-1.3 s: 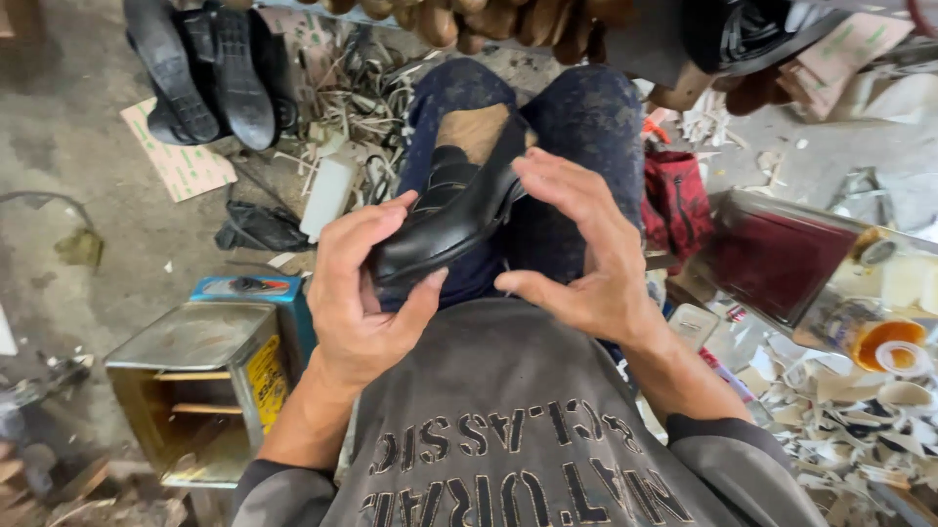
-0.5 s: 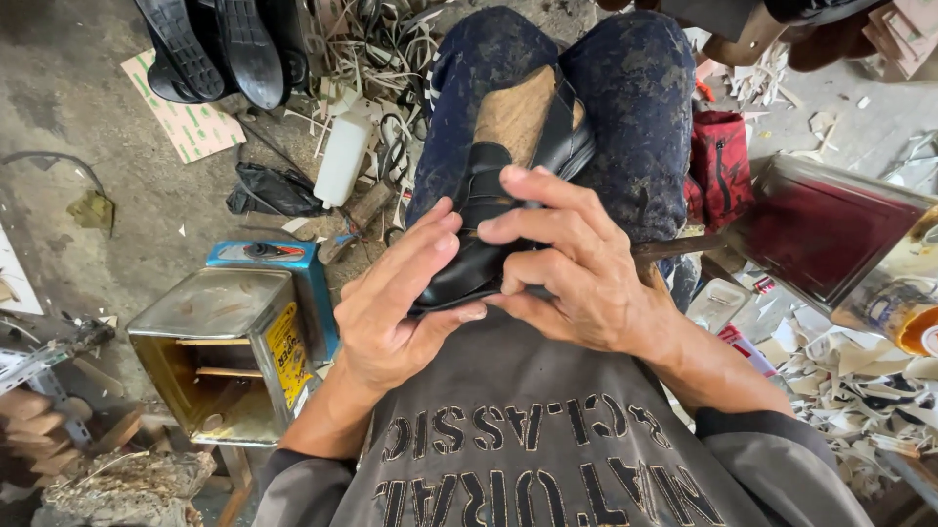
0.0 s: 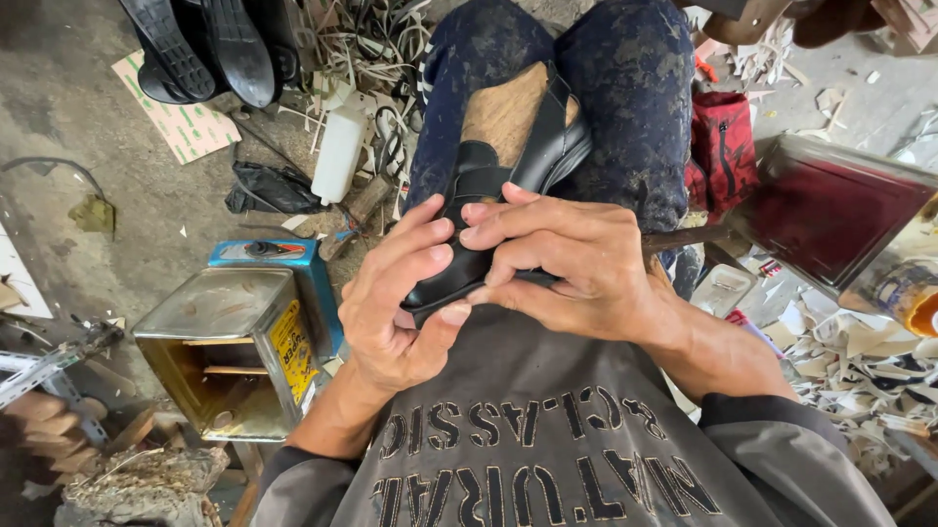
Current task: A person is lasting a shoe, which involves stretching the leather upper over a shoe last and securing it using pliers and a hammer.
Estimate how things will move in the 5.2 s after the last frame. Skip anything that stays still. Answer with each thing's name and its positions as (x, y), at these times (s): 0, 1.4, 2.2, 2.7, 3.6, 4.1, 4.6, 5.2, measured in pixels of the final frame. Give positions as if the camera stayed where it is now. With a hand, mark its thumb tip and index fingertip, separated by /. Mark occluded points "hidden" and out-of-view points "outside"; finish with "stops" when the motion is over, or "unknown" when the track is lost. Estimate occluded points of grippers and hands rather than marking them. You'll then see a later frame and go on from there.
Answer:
black leather shoe on wooden last: (501, 173) (481, 166) (482, 158) (483, 154) (491, 157) (496, 156) (467, 160) (475, 147)
left hand: (453, 303)/(442, 256) (434, 273)/(403, 226) (432, 272)/(407, 225) (423, 264)/(401, 228) (428, 292)/(431, 235) (426, 294)/(429, 236) (429, 255)/(398, 205) (432, 239)/(396, 190)
right hand: (476, 292)/(489, 280) (449, 266)/(475, 238) (451, 257)/(464, 250) (435, 265)/(453, 209) (457, 285)/(471, 268) (449, 282)/(476, 231) (479, 223)/(505, 159) (442, 229)/(473, 218)

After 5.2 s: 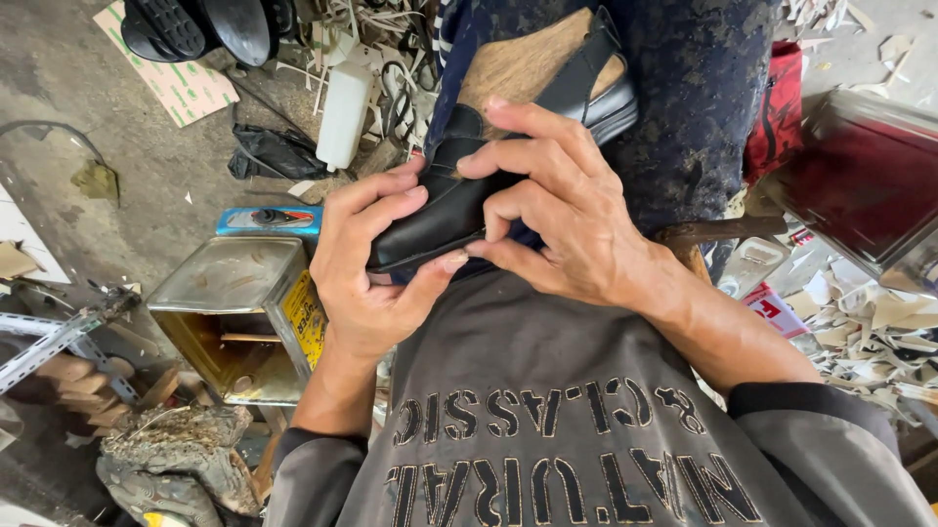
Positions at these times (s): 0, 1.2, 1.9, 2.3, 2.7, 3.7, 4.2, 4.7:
black leather shoe on wooden last: (506, 143) (553, 124) (552, 117) (556, 118) (559, 116) (558, 127) (563, 123) (565, 119)
left hand: (456, 248)/(416, 193) (503, 207)/(471, 136) (500, 198)/(479, 143) (518, 191)/(480, 128) (538, 188)/(501, 121) (538, 197)/(504, 130) (542, 192)/(508, 124) (538, 182)/(515, 129)
right hand: (468, 238)/(502, 223) (550, 206)/(568, 152) (504, 191)/(534, 173) (576, 177)/(614, 92) (542, 195)/(580, 170) (554, 194)/(589, 162) (557, 175)/(595, 159) (550, 172)/(597, 136)

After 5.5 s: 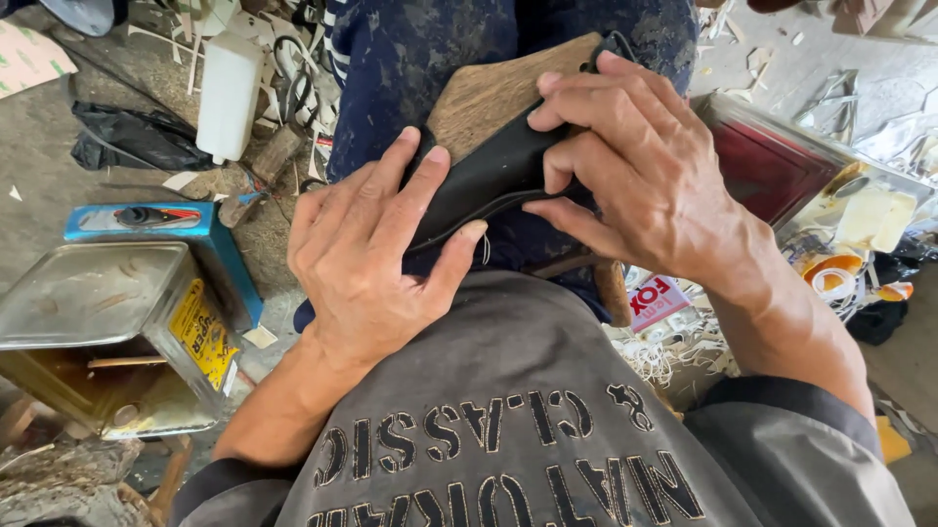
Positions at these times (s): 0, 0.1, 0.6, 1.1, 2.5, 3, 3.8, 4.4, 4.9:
black leather shoe on wooden last: (501, 146) (497, 145) (497, 141) (503, 134) (469, 171) (461, 169) (480, 157) (488, 144) (516, 226)
left hand: (473, 213)/(442, 156) (475, 213)/(440, 154) (498, 203)/(427, 147) (500, 193)/(424, 143) (449, 247)/(390, 172) (439, 223)/(397, 167) (428, 238)/(372, 165) (437, 229)/(378, 152) (500, 288)/(457, 183)
right hand: (522, 197)/(565, 176) (522, 198)/(564, 177) (515, 192)/(552, 170) (505, 176)/(547, 99) (474, 245)/(489, 148) (444, 214)/(465, 138) (571, 205)/(654, 90) (560, 182)/(612, 150) (626, 287)/(662, 286)

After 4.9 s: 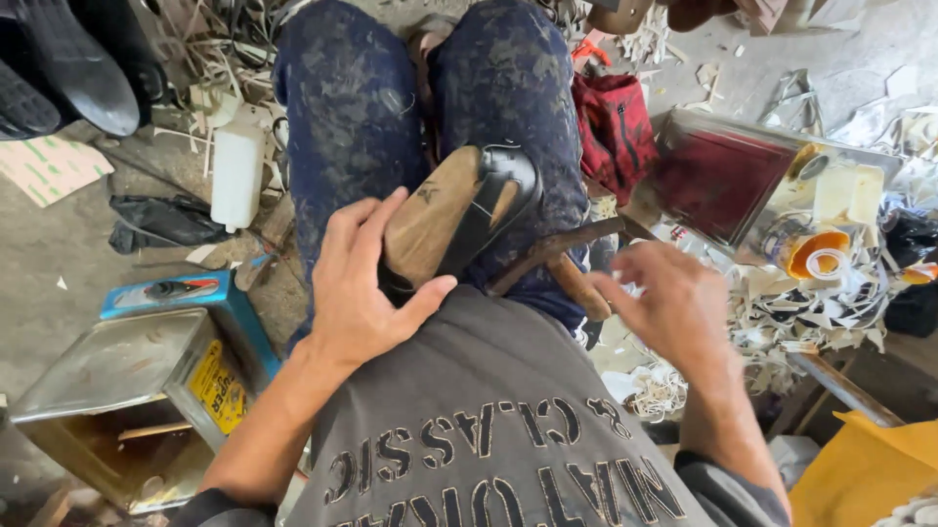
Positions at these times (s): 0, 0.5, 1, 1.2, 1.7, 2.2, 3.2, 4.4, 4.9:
black leather shoe on wooden last: (454, 220) (427, 147) (457, 107) (456, 103) (446, 103) (443, 102) (435, 107) (431, 101) (429, 94)
cobbler's hammer with wooden handle: (554, 246) (691, 291) (621, 288) (611, 291) (620, 255) (604, 253) (607, 215) (597, 183) (585, 147)
left hand: (451, 279)/(396, 189) (420, 165)/(366, 107) (464, 108)/(393, 65) (461, 106)/(393, 64) (444, 109)/(387, 72) (441, 116)/(388, 84) (437, 123)/(384, 91) (428, 136)/(374, 93) (431, 140)/(380, 100)
right hand: (582, 272)/(618, 267) (646, 282)/(665, 238) (564, 262)/(578, 235) (553, 265)/(568, 235) (542, 249)/(547, 221) (540, 240)/(545, 215) (533, 210)/(539, 188) (527, 191)/(530, 163) (508, 168)/(516, 151)

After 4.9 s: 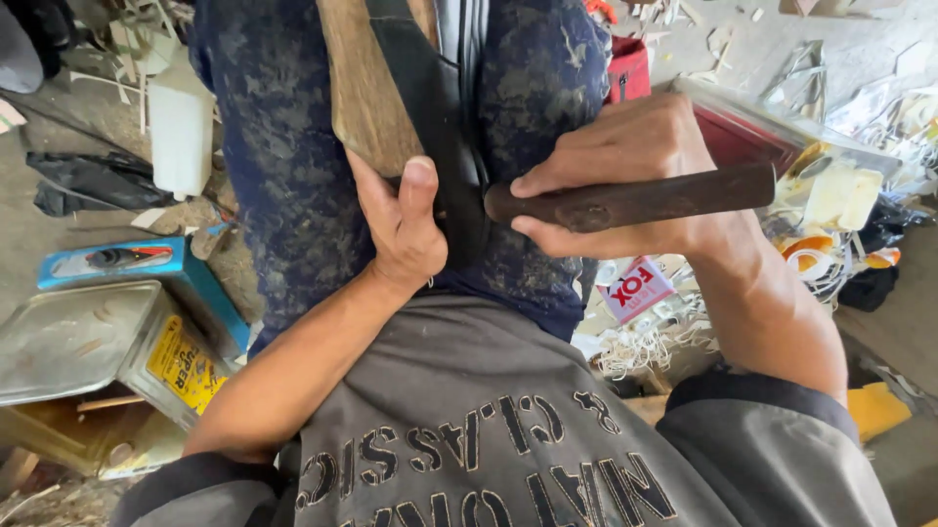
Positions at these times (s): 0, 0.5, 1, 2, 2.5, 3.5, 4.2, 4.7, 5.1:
black leather shoe on wooden last: (413, 95) (415, 101) (417, 95) (433, 110) (444, 212) (444, 215) (429, 196) (428, 208) (438, 221)
cobbler's hammer with wooden handle: (604, 209) (602, 247) (637, 278) (607, 232) (584, 293) (564, 266) (595, 314) (559, 307) (577, 215)
left hand: (416, 160)/(351, 93) (413, 170)/(363, 94) (410, 166)/(363, 89) (413, 192)/(373, 110) (420, 189)/(408, 148) (439, 190)/(373, 104) (407, 168)/(361, 105) (397, 185)/(364, 122) (408, 214)/(378, 137)
right hand: (510, 218)/(519, 193) (520, 225)/(535, 190) (537, 255)/(550, 219) (509, 239)/(517, 201) (518, 274)/(531, 251) (507, 234)/(525, 219) (538, 288)/(555, 269) (504, 280)/(505, 254) (492, 244)/(503, 221)

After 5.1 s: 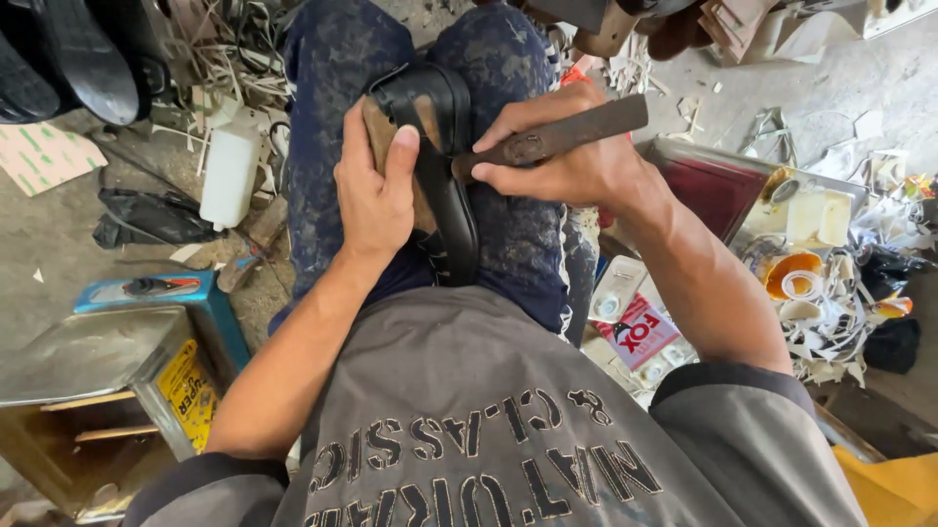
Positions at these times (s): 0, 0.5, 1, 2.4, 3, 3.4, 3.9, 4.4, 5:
black leather shoe on wooden last: (432, 164) (430, 166) (434, 163) (438, 156) (444, 168) (466, 137) (430, 119) stops
cobbler's hammer with wooden handle: (539, 143) (536, 201) (552, 178) (552, 86) (531, 21) (667, 74) (540, 227) (540, 218) (538, 213)
silver wristwatch: outside outside outside outside outside outside outside outside (206, 187)
left hand: (406, 135)/(389, 98) (398, 132)/(369, 98) (402, 139)/(375, 98) (419, 138)/(386, 95) (424, 146)/(397, 103) (425, 159)/(419, 73) (282, 90)/(270, 34) outside (217, 107)/(213, 77)
right hand: (474, 171)/(482, 154) (483, 179)/(499, 155) (489, 164)/(492, 141) (478, 79)/(488, 59) (455, 52)/(473, 50) (583, 106)/(582, 86) (488, 240)/(491, 226) (489, 231)/(495, 228) (487, 232)/(491, 215)

